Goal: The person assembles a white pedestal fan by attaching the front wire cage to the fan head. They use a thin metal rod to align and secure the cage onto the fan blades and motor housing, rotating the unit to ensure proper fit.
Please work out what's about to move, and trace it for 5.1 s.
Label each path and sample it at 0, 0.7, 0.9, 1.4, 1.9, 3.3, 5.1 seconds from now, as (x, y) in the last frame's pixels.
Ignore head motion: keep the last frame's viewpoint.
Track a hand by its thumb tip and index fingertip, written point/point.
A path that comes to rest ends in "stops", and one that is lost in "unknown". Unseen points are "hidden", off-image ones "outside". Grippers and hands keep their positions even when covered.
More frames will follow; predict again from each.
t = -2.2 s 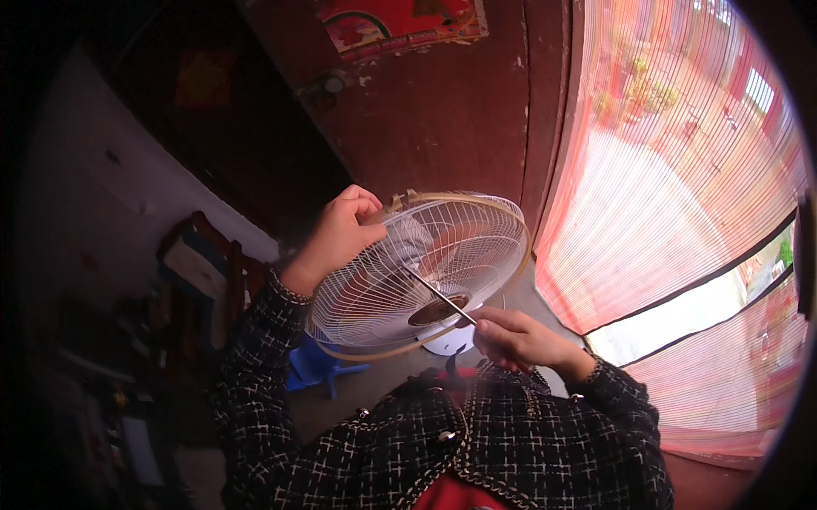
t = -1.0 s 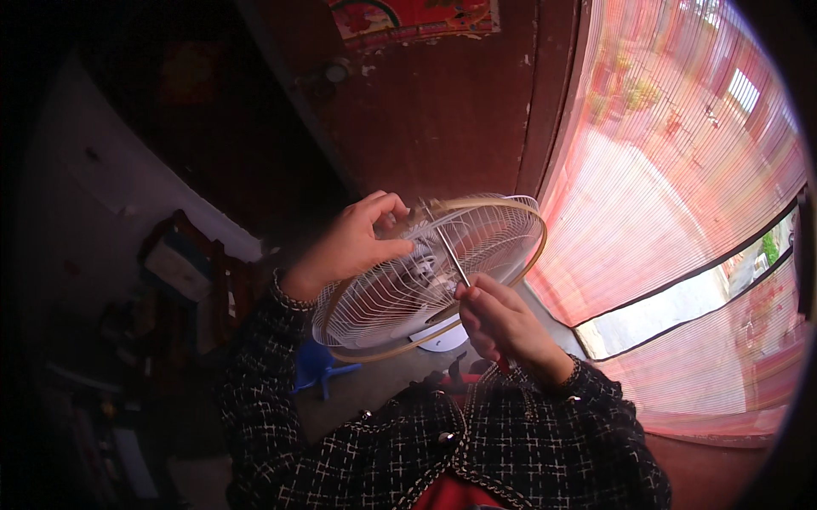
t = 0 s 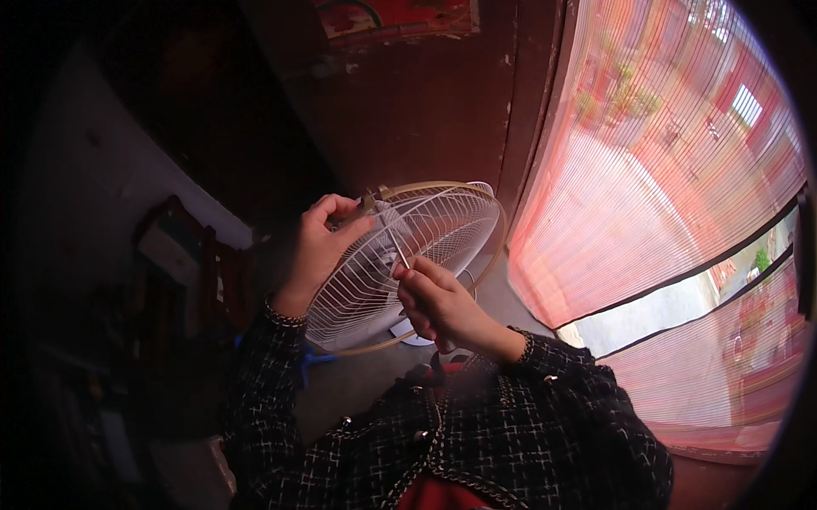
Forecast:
red-handled screwdriver: (407, 268) (394, 264) (400, 265) (414, 310) (410, 308) (462, 337) (443, 323)
gold plastic retaining ring: (405, 270) (400, 258) (397, 259) (399, 303) (418, 320) (412, 301) (427, 283)
white wire front fan cage: (402, 272) (397, 265) (396, 269) (396, 307) (410, 309) (412, 310) (462, 316)
left hand: (371, 219)/(365, 211) (357, 222)/(361, 211) (365, 247)/(363, 224) (387, 279)/(378, 270) (381, 282)/(374, 274) (350, 261)/(346, 261) (398, 260)/(402, 250)
right hand: (408, 269)/(398, 280) (393, 271)/(384, 276) (397, 271)/(389, 277) (412, 315)/(402, 314) (406, 310)/(403, 322) (474, 311)/(474, 306) (451, 306)/(442, 296)

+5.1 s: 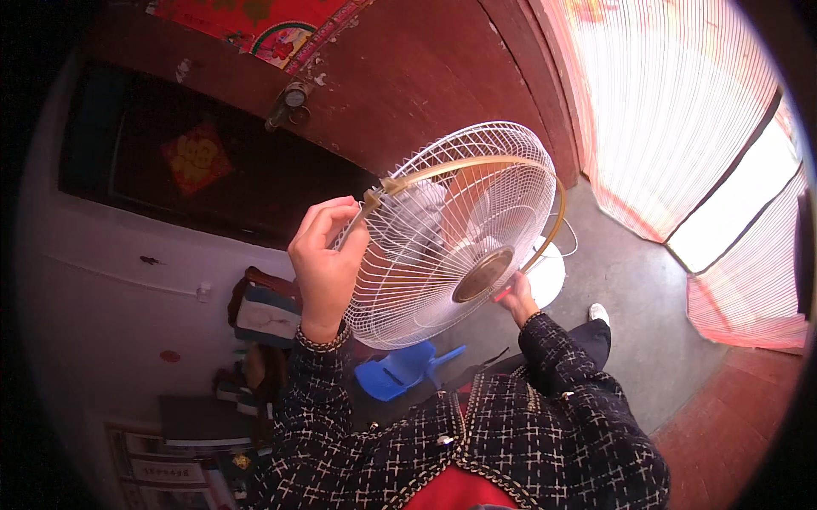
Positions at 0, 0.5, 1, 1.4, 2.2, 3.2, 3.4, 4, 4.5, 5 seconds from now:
red-handled screwdriver: (511, 288) (507, 293) (500, 291) (508, 289) (528, 279) (499, 289) (499, 293) (505, 295) (509, 294) (512, 288)
gold plastic retaining ring: (454, 249) (455, 252) (444, 252) (448, 250) (471, 231) (434, 249) (433, 248) (434, 242) (444, 250) (445, 250)
white wire front fan cage: (452, 249) (456, 250) (460, 247) (447, 254) (444, 263) (434, 248) (433, 248) (440, 243) (444, 250) (445, 252)
left hand: (360, 221)/(356, 210) (365, 223)/(364, 213) (359, 217)/(356, 210) (367, 219)/(369, 206) (403, 219)/(408, 203) (357, 220)/(359, 222) (355, 223)/(360, 223) (352, 228)/(353, 227) (369, 228)/(371, 215) (370, 228)/(370, 219)

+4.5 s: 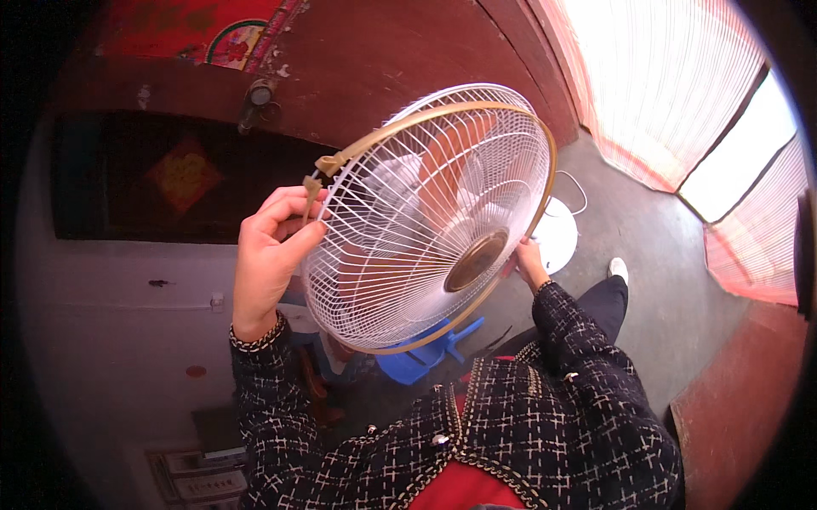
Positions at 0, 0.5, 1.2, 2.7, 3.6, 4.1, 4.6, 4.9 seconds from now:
gold plastic retaining ring: (430, 227) (432, 227) (424, 222) (408, 208) (408, 209) (412, 210) (411, 213) (418, 220)
white wire front fan cage: (430, 227) (432, 228) (427, 222) (414, 212) (413, 215) (417, 214) (416, 217) (422, 224)
left hand: (323, 225)/(325, 212) (325, 226)/(324, 216) (317, 219)/(316, 220) (289, 214)/(287, 216) (279, 220)/(284, 217) (287, 221)/(287, 222) (292, 214)/(294, 212) (298, 225)/(301, 221)

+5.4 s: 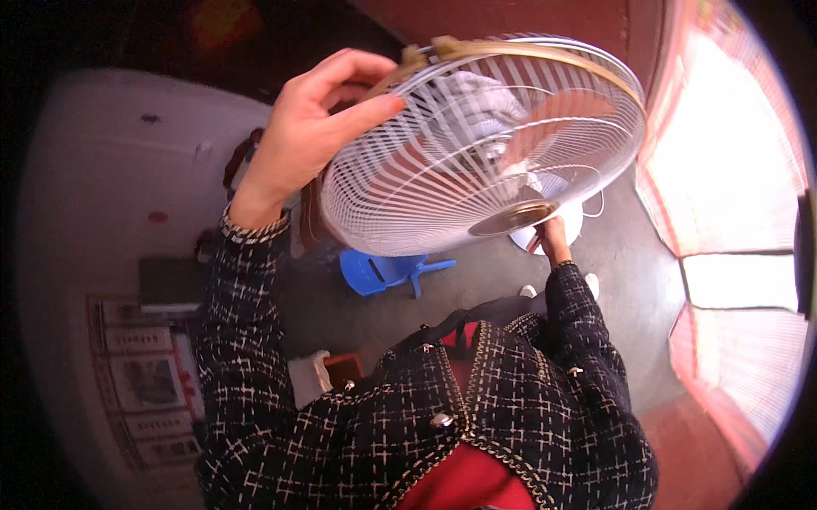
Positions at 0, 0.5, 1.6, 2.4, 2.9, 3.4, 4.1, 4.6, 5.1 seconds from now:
red-handled screwdriver: (539, 238) (548, 234) (562, 232) (559, 235) (560, 237) (552, 240) (546, 244) (540, 242) (538, 241)
gold plastic retaining ring: (479, 147) (500, 140) (530, 156) (532, 152) (538, 153) (529, 154) (530, 153) (522, 149) (508, 151)
white wire front fan cage: (483, 157) (503, 152) (536, 166) (537, 160) (542, 162) (534, 164) (530, 160) (523, 156) (508, 157)
left hand: (394, 105)/(398, 74) (435, 101)/(433, 66) (375, 229)/(371, 204) (375, 219)/(375, 196) (374, 215)/(371, 189) (363, 216)/(357, 190) (389, 139)/(390, 107) (482, 65)/(470, 57) (459, 75)/(458, 65)
right hand: (538, 209)/(533, 207) (551, 203)/(546, 202) (568, 200)/(562, 195) (572, 197)/(561, 194) (567, 202)/(558, 195) (551, 211)/(549, 198) (544, 211)/(542, 203) (541, 212)/(537, 202) (539, 209)/(535, 201)

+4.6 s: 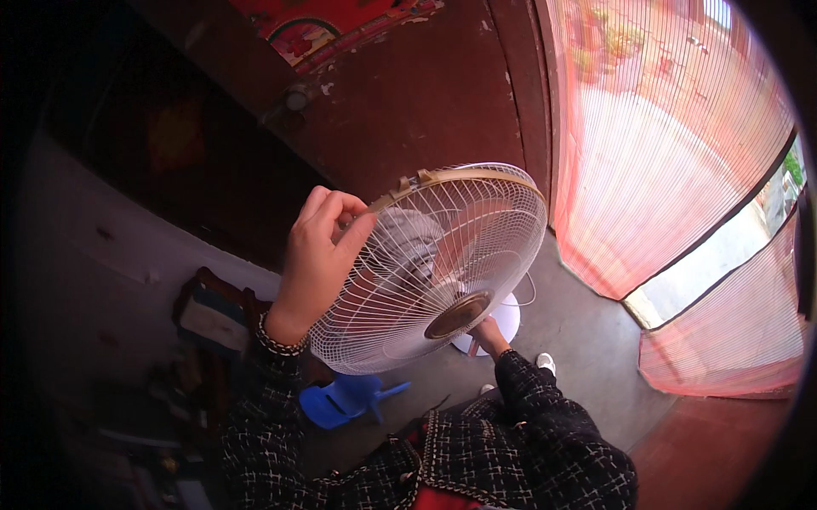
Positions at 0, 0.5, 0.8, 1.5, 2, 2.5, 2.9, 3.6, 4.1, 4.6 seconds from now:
gold plastic retaining ring: (429, 269) (418, 274) (410, 272) (425, 265) (430, 271) (431, 274) (422, 273) (417, 275) (416, 278) (386, 270)
white wire front fan cage: (430, 274) (419, 279) (412, 278) (429, 271) (436, 277) (436, 282) (425, 281) (420, 282) (417, 284) (387, 277)
left hand: (369, 221)/(361, 216) (356, 230)/(355, 223) (355, 227)/(352, 226) (393, 222)/(380, 217) (386, 234)/(374, 222) (380, 242)/(378, 228) (364, 228)/(365, 209) (338, 241)/(345, 221) (339, 235)/(346, 214) (287, 238)/(291, 221)
right hand: (468, 317)/(463, 309) (466, 315)/(461, 309) (462, 318)/(459, 311) (476, 306)/(470, 304) (480, 302)/(471, 305) (474, 315)/(473, 307) (470, 311)/(464, 309) (463, 318)/(460, 311) (458, 318)/(453, 313) (450, 322)/(445, 317)

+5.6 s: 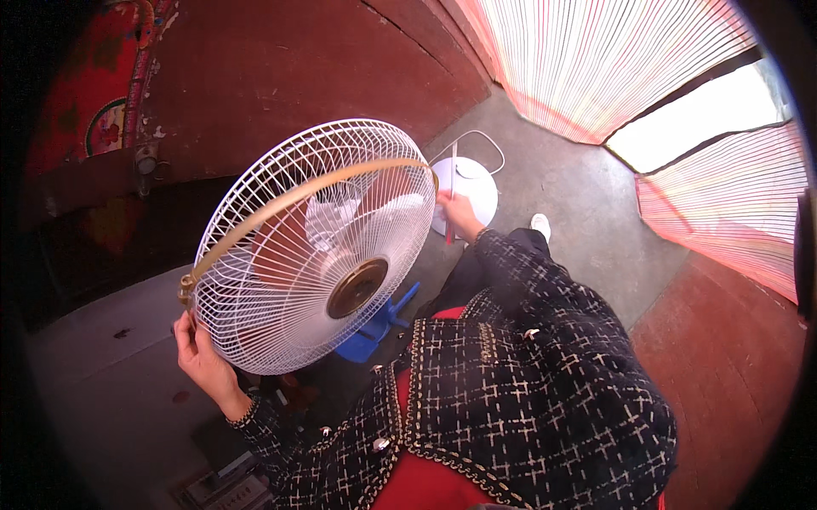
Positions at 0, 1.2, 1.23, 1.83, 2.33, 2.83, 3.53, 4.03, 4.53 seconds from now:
red-handled screwdriver: (452, 198) (396, 133) (396, 132) (386, 143) (302, 197) (287, 158) (279, 160) (282, 171) (311, 166)
gold plastic retaining ring: (313, 261) (307, 272) (306, 270) (297, 285) (288, 300) stops
white wire front fan cage: (315, 259) (309, 276) (308, 273) (301, 290) (293, 304) stops
left hand: (200, 322)/(198, 311) (228, 324)/(223, 314) (229, 323)/(223, 313) (235, 320)/(230, 306) (243, 317)/(236, 301) (242, 316)/(236, 301) (239, 317)/(231, 304) (239, 312)/(231, 303) (243, 301)/(238, 298)
right hand: (434, 197)/(430, 195) (372, 137)/(363, 128) (373, 135)/(365, 125) (372, 151)/(343, 144) (302, 223)/(268, 210) (293, 202)/(280, 191) (292, 206)/(283, 202) (293, 205)/(277, 203) (308, 194)/(280, 196)

